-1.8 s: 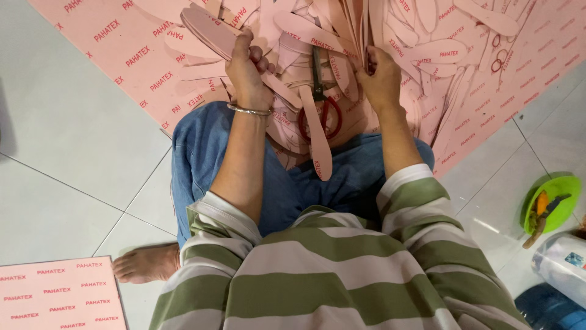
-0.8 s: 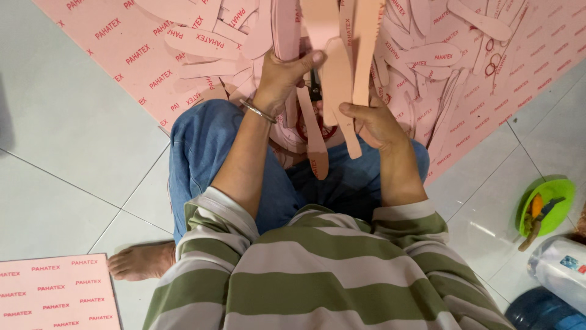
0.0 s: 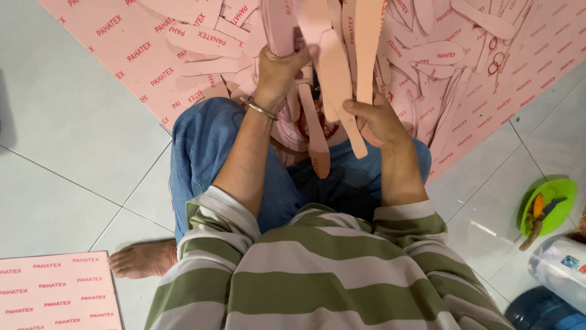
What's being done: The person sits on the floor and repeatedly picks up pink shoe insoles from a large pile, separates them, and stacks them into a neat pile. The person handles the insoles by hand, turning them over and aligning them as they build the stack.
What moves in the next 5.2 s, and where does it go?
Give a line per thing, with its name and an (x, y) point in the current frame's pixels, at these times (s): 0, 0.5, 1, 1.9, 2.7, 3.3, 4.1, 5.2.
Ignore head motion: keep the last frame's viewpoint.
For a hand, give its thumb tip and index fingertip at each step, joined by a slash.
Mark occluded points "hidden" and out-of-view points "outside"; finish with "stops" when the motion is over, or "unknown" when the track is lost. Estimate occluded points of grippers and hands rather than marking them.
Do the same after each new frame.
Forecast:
stack of pink insoles: (281, 37) (248, 44) (285, 42) (315, 57) (267, 39) (195, 37) (180, 35) (163, 32)
pink insole: hidden (347, 44) (344, 64) (341, 90) (314, 64) hidden hidden hidden
loose bunch of pink insoles: hidden hidden hidden hidden hidden hidden (290, 3) (369, 27)
left hand: (309, 47)/(304, 45) (271, 34)/(261, 29) (315, 49)/(311, 44) (335, 90)/(339, 71) (295, 36)/(288, 26) (210, 24)/(196, 21) (207, 23)/(183, 13) (194, 22)/(170, 11)
right hand: (347, 104)/(343, 80) (331, 117)/(343, 102) (350, 106)/(340, 97) (356, 79)/(359, 82) (322, 81)/(327, 59) (277, 73)/(268, 37) (263, 68)/outside outside

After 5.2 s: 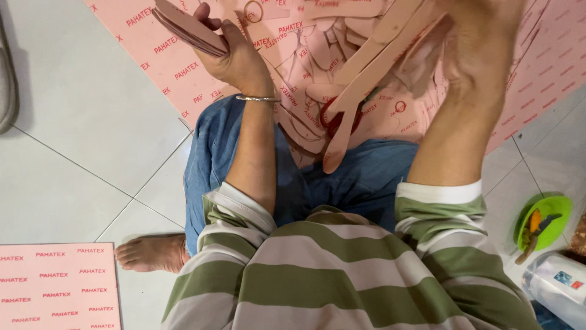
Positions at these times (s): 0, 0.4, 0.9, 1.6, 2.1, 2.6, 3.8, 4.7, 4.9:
stack of pink insoles: (194, 29) (194, 30) (192, 32) (280, 26) (282, 23) (269, 21) (271, 22) (287, 72) (296, 76)
loose bunch of pink insoles: (398, 37) (374, 37) hidden hidden hidden hidden hidden hidden hidden
pink insole: hidden hidden hidden (342, 39) (338, 43) (350, 42) (378, 47) (392, 138) (392, 138)
pink insole: hidden hidden hidden hidden hidden (410, 26) (436, 32) (404, 74) (418, 99)
left hand: (225, 23)/(203, 9) (225, 22)/(204, 8) (223, 20)/(205, 11) (313, 26)/(310, 26) (317, 29)/(312, 23) (301, 19)/(299, 18) (306, 21)/(303, 21) (314, 86)/(312, 89) (317, 88)/(312, 92)
right hand: outside (377, 39)/(424, 1) (345, 65)/(362, 30) (352, 86)/(355, 76) (368, 81)/(362, 76) (406, 77)/(415, 64) (424, 82)/(435, 70) (422, 109)/(429, 99) (454, 105)/(457, 100)

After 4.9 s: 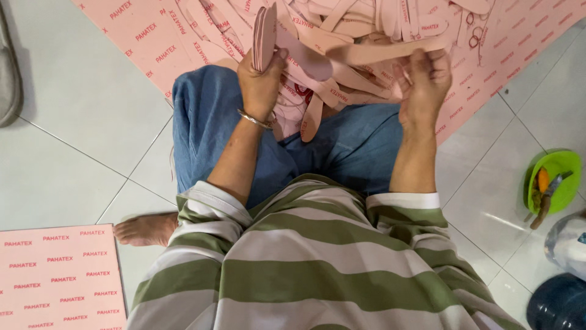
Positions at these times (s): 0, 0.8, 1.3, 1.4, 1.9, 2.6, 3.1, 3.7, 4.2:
stack of pink insoles: (265, 41) (304, 103) (321, 115) (316, 115) (283, 97) (310, 106) (310, 104) (267, 95) (289, 95)
pink insole: (385, 52) (389, 113) (334, 133) (340, 116) (312, 106) (314, 106) hidden hidden hidden
pink insole: hidden hidden hidden hidden hidden hidden (335, 102) (309, 79) (327, 92)
left hand: (286, 51)/(282, 56) (311, 84)/(328, 90) (318, 100)/(341, 117) (313, 95)/(336, 112) (289, 84)/(299, 67) (319, 98)/(327, 94) (331, 112)/(329, 96) (285, 81)/(280, 78) (313, 86)/(311, 84)
right hand: (419, 51)/(422, 46) (424, 74)/(432, 46) (358, 97)/(362, 78) (380, 90)/(392, 68) (342, 113)/(345, 101) (328, 117)/(328, 103) (312, 138)/(320, 125) (337, 105)/(338, 92) (342, 114)/(331, 105)

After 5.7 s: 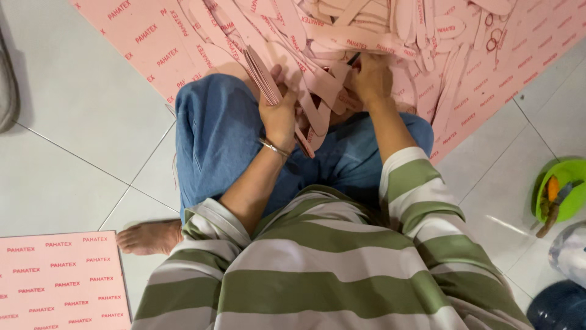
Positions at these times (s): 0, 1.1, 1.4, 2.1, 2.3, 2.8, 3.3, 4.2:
stack of pink insoles: (277, 99) (290, 96) (291, 95) (288, 97) (281, 97) (280, 95) (281, 93) (291, 79)
large bunch of pink insoles: hidden hidden outside (401, 2) (416, 18) (372, 41) (347, 60) (332, 69)
left hand: (295, 87)/(281, 68) (307, 86)/(296, 71) (309, 85)/(299, 72) (304, 83)/(298, 78) (298, 83)/(293, 78) (294, 80)/(287, 70) (297, 79)/(295, 75) (321, 82)/(313, 75)
right hand: (354, 66)/(357, 55) (347, 37)/outside (349, 37)/(365, 20) (391, 22)/outside (418, 30)/(435, 10) (362, 59)/(370, 34) (354, 74)/(354, 55) (359, 74)/(356, 57)

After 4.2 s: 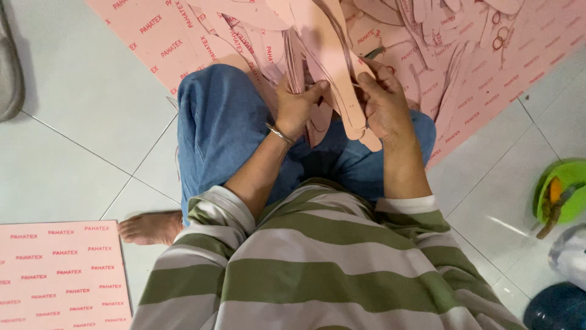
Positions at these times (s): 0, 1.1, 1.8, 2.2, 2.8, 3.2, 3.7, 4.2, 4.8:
stack of pink insoles: (296, 78) (287, 78) (290, 80) (280, 83) (300, 89) (322, 90) (323, 94) (320, 97) (318, 94)
large bunch of pink insoles: (336, 69) (320, 79) hidden hidden hidden hidden hidden hidden hidden
pink insole: hidden (336, 60) (321, 48) (308, 55) (334, 49) (388, 67) hidden hidden hidden
thin stack of pink insoles: hidden hidden hidden hidden hidden hidden (349, 92) (388, 93) (371, 94)
left hand: (325, 82)/(317, 75) (310, 66)/(300, 60) (313, 70)/(309, 69) (300, 66)/(297, 68) (300, 70)/(315, 58) (321, 82)/(354, 78) (336, 97)/(341, 88) (329, 94)/(344, 87) (331, 89)/(337, 84)
right hand: (363, 75)/(361, 58) (358, 97)/(357, 84) (334, 119)/(344, 97) (338, 113)/(353, 91) (386, 95)/(392, 78) (434, 90)/(455, 68) (361, 91)/(357, 85) (391, 86)/(388, 80) (377, 87)/(378, 78)

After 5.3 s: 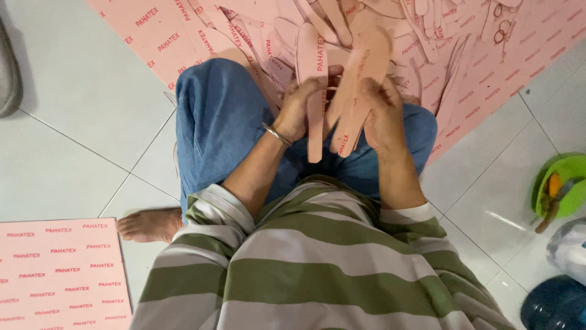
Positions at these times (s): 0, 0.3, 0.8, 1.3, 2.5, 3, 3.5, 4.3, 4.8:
stack of pink insoles: (313, 90) (320, 90) (322, 92) (314, 93) (325, 89) (349, 87) (353, 89) (279, 47) (282, 48)
thin stack of pink insoles: (360, 90) (359, 96) (379, 89) (350, 97) (379, 84) (354, 84) hidden hidden hidden
left hand: (325, 81)/(335, 71) (326, 79)/(339, 73) (320, 77)/(337, 68) (334, 85)/(335, 83) (326, 77)/(347, 69) (339, 86)/(344, 66) (376, 77)/(367, 70) (268, 5)/outside (273, 9)/(277, 2)
right hand: (368, 83)/(365, 76) (361, 89)/(358, 81) (385, 79)/(381, 66) (351, 92)/(346, 83) (392, 78)/(386, 62) (347, 94)/(362, 66) (353, 96)/(379, 39) (401, 10)/outside outside

